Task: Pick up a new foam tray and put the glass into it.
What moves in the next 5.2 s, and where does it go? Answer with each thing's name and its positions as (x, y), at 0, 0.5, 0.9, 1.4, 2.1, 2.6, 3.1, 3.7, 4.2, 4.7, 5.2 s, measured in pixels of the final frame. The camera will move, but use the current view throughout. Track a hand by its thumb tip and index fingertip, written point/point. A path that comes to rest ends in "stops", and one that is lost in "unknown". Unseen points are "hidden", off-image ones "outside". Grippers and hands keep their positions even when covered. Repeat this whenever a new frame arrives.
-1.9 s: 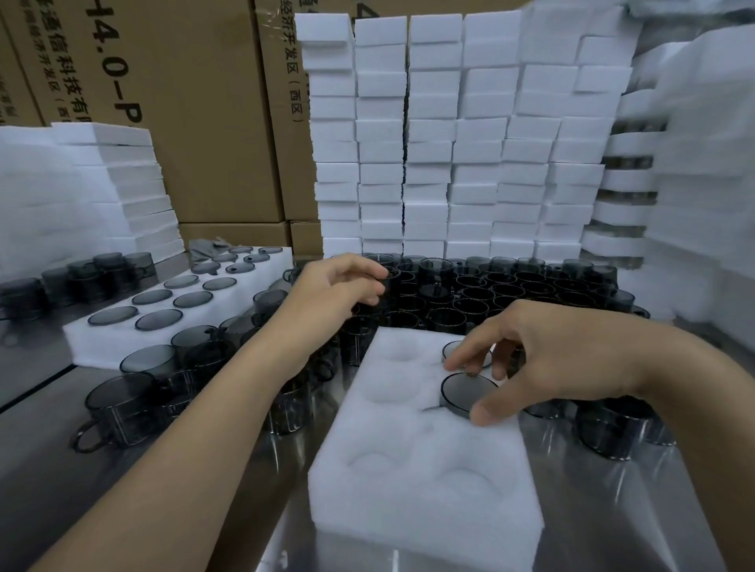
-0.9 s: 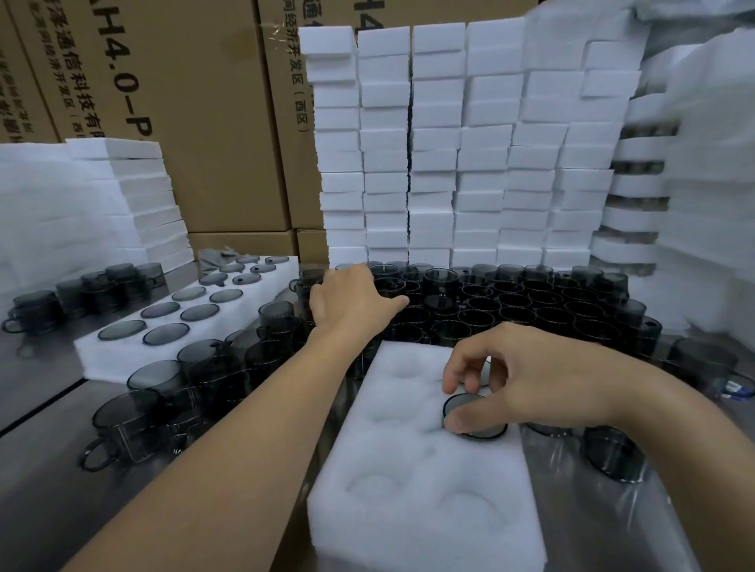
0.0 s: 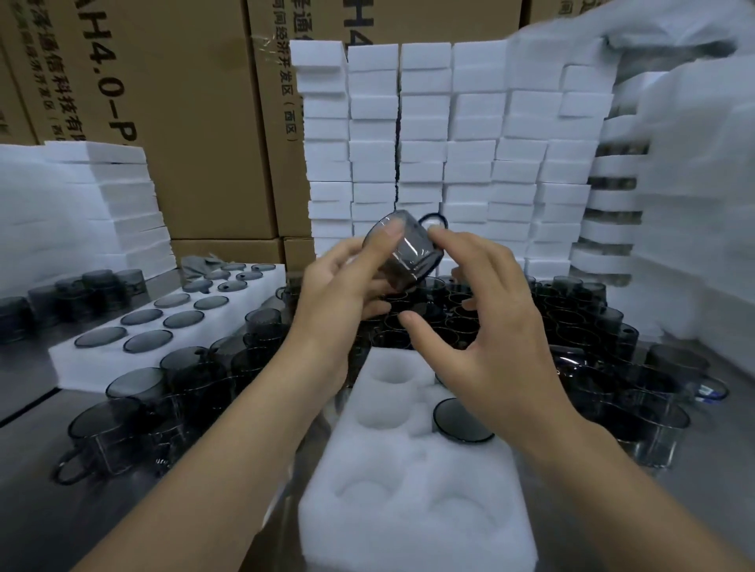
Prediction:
smoky glass mug: (405, 249) (421, 280) (426, 271) (421, 262) (429, 285) (400, 345) (400, 352) (395, 359) (395, 363) stops
left hand: (402, 229)/(406, 245) (409, 245)/(442, 307) (384, 239)/(426, 284) (399, 236)/(419, 259) (421, 264)/(427, 257) (433, 340)/(409, 313) (429, 359)/(417, 320) (417, 349)/(400, 327) (419, 375)/(399, 348) (336, 331)/(313, 294) (322, 309)/(319, 303)
right hand: (413, 313)/(438, 233) (409, 312)/(438, 241) (417, 311)/(445, 251) (428, 277)/(411, 277) (455, 264)/(409, 306) (473, 287)/(461, 300) (463, 301)/(451, 308) (463, 302)/(454, 310) (455, 309)/(446, 317) (459, 307)/(449, 313) (461, 303)/(452, 308)

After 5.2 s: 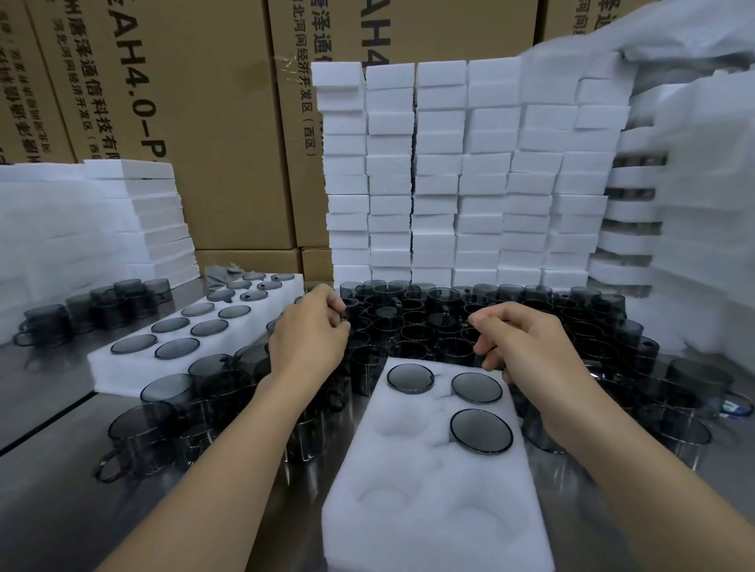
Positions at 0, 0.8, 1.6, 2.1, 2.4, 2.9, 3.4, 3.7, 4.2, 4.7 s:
smoky glass mug: (346, 310) (458, 264) (443, 242) (429, 254) (434, 255) (471, 273) (450, 275) (446, 274) (451, 298) (496, 456)
left hand: (341, 320)/(338, 313) (407, 290)/(417, 271) (396, 244)/(407, 246) (389, 247)/(389, 269) (385, 236)/(391, 252) (443, 256)/(440, 260) (429, 260)/(447, 267) (434, 260)/(426, 266) (444, 295)/(448, 279) (517, 450)/(466, 426)
right hand: (477, 316)/(468, 321) (465, 302)/(491, 268) (448, 303)/(480, 233) (441, 314)/(464, 242) (441, 310)/(467, 243) (441, 300)/(495, 267) (478, 269)/(418, 295) (472, 274)/(425, 293) (476, 275)/(432, 350) (532, 284)/(502, 315)

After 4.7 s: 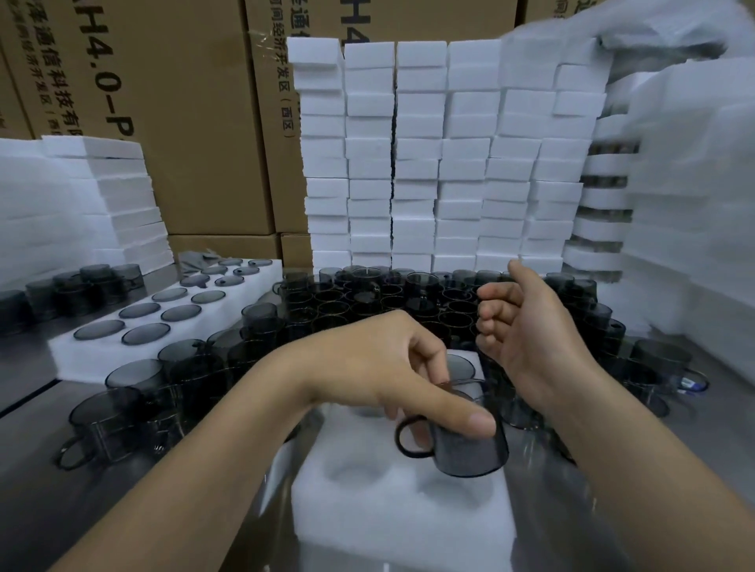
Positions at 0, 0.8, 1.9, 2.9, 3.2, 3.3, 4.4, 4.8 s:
smoky glass mug: (467, 432) (457, 456) (458, 474) (463, 460) stops
smoky glass mug: hidden hidden hidden (374, 277) (374, 266) (378, 241) (401, 241) (391, 249)
left hand: (483, 423)/(437, 402) (482, 503)/(426, 419) (480, 514)/(466, 450) (383, 275)/(349, 275) (389, 267)/(363, 266) (399, 244)/(370, 230) (371, 228)/(432, 265) (374, 241)/(431, 272)
right hand: (506, 264)/(476, 295) (482, 270)/(462, 297) (466, 288)/(457, 313) (429, 326)/(442, 347) (437, 323)/(448, 342) (435, 318)/(444, 335) (421, 299)/(425, 240) (413, 301)/(423, 243)

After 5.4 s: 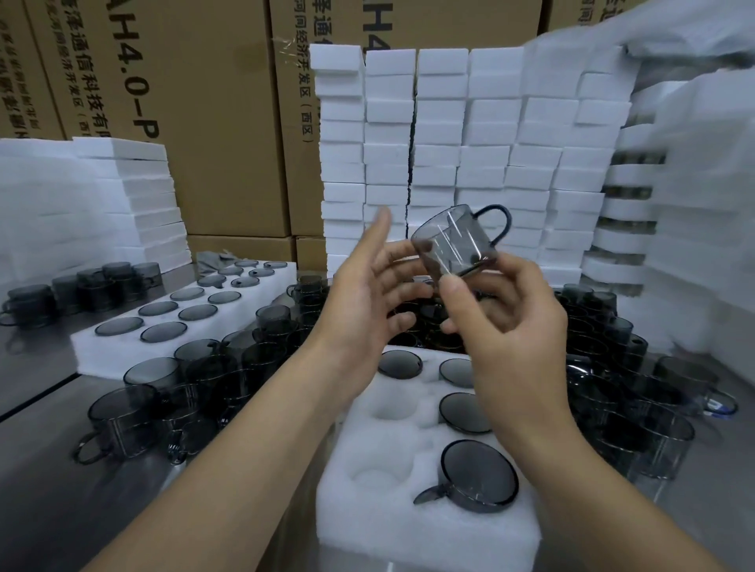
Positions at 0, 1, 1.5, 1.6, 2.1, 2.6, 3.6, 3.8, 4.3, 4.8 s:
smoky glass mug: (455, 243) (441, 276) (447, 306) (422, 329) (393, 389) (393, 393) (391, 401) stops
smoky glass mug: hidden hidden hidden hidden hidden hidden hidden (440, 301) (444, 149) (401, 213)
left hand: (394, 217)/(439, 254) (427, 244)/(437, 266) (446, 299)/(449, 276) (439, 308)/(417, 301) (435, 406)/(386, 362) (495, 380)/(462, 334) (464, 274)/(428, 243) (460, 300)/(431, 286) (460, 177)/(415, 112) (384, 206)/(439, 227)
right hand: (449, 280)/(469, 262) (460, 261)/(415, 287) (464, 276)/(418, 347) (482, 271)/(434, 335) (498, 280)/(461, 318) (511, 279)/(473, 312) (540, 271)/(501, 301) (540, 270)/(502, 301) (487, 272)/(468, 312) (455, 280)/(483, 223)

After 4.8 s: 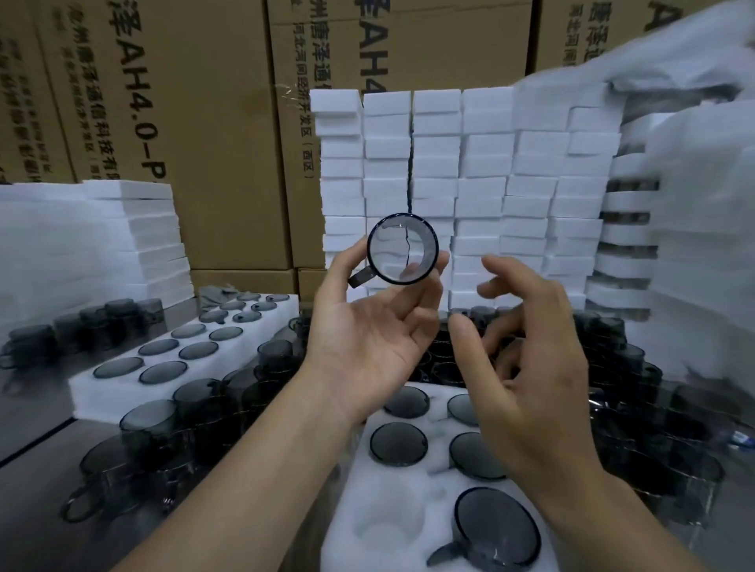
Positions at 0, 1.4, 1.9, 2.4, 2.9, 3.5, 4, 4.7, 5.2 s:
smoky glass mug: (402, 249) (448, 302) (447, 327) (459, 341) (382, 500) (383, 497) (399, 529) (398, 525) (391, 505)
left hand: (386, 243)/(442, 262) (428, 277)/(441, 293) (448, 300)/(437, 310) (451, 326)/(441, 310) (425, 506)/(398, 418) (460, 526)/(345, 478) outside/(471, 421) outside/(438, 419) (379, 487)/(393, 447)
right hand: (461, 317)/(486, 258) (474, 303)/(433, 311) (455, 312)/(426, 324) (496, 294)/(446, 378) (431, 354)/(433, 405) (426, 373)/(433, 407) (422, 377)/(431, 410) (418, 379)/(427, 413) (420, 380)/(433, 413)

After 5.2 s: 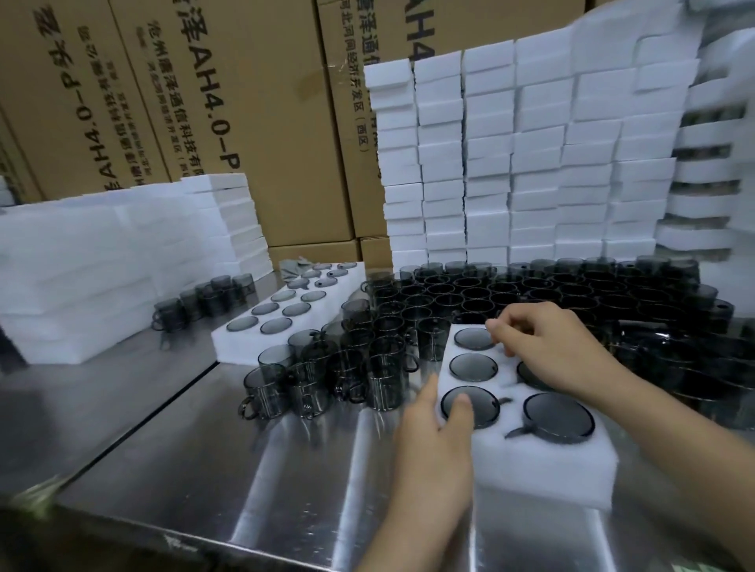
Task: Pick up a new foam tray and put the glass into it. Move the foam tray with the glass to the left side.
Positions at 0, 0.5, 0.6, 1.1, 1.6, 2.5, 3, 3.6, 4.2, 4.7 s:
white foam tray: (517, 413) (538, 408) (528, 406) (487, 300) hidden hidden hidden hidden (334, 224) (334, 224)
smoky glass mug: (532, 375) (557, 367) (552, 363) (520, 254) hidden hidden hidden hidden (335, 240) (335, 240)
smoky glass mug: (474, 339) (474, 337) (469, 337) (447, 221) hidden hidden hidden hidden (324, 231) (324, 231)
smoky glass mug: (557, 418) (588, 408) (578, 402) (527, 314) hidden hidden hidden hidden (324, 253) (324, 253)
smoky glass mug: (473, 367) (484, 363) (477, 361) (440, 254) hidden hidden hidden hidden (309, 242) hidden
smoky glass mug: (471, 407) (492, 401) (480, 398) (431, 314) hidden hidden hidden hidden (295, 252) hidden
smoky glass mug: hidden (533, 340) (532, 338) (517, 210) hidden hidden hidden hidden (346, 232) (346, 232)
left hand: (460, 394)/(468, 367) (478, 372)/(465, 378) (469, 379)/(456, 377) (445, 293)/(428, 267) unknown
right hand: (487, 319)/(500, 344) (506, 289)/(510, 324) (516, 276)/(514, 309) (554, 229)/(496, 247) unknown

